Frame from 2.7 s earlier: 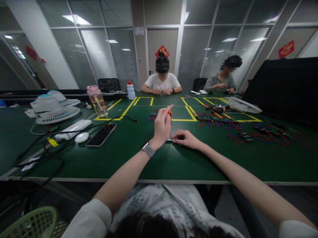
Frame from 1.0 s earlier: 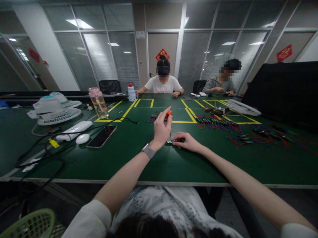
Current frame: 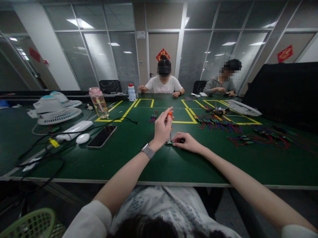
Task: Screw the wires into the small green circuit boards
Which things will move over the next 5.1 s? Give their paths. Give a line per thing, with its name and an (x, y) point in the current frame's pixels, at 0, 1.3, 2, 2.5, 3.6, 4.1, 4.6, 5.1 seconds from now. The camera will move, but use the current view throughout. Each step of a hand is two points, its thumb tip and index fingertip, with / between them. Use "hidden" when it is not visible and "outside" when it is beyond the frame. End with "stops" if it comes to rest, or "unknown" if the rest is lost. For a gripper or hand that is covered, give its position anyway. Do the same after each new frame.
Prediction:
orange-handled screwdriver: (170, 123) (170, 124) (169, 124) (168, 123) (171, 135) (164, 139) stops
left hand: (170, 115)/(174, 108) (174, 117)/(175, 110) (173, 117)/(173, 110) (169, 115)/(170, 109) (180, 140)/(175, 135) (168, 145)/(168, 143) stops

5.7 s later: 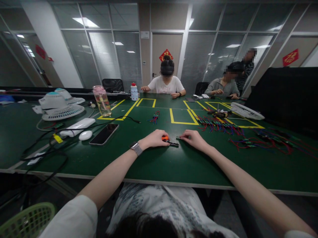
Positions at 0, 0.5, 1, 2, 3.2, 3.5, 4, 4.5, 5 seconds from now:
small green circuit board: (178, 138) (179, 138) (179, 139) (177, 139) (245, 159) (260, 156) (268, 157) (266, 158) (266, 159)
small black holder bar: (173, 144) (173, 145) (174, 144) (178, 143) (247, 161) (261, 158) (265, 159) stops
left hand: (170, 145)/(170, 141) (169, 145)/(168, 141) (170, 143)/(169, 141) (165, 135)/(167, 134) stops
right hand: (181, 138)/(179, 139) (181, 139)/(180, 139) (182, 140)/(181, 141) (180, 140)/(178, 140) (255, 168)/(250, 163) (272, 166)/(265, 160) (280, 168)/(273, 160) (274, 167)/(272, 162) (274, 170)/(269, 165)

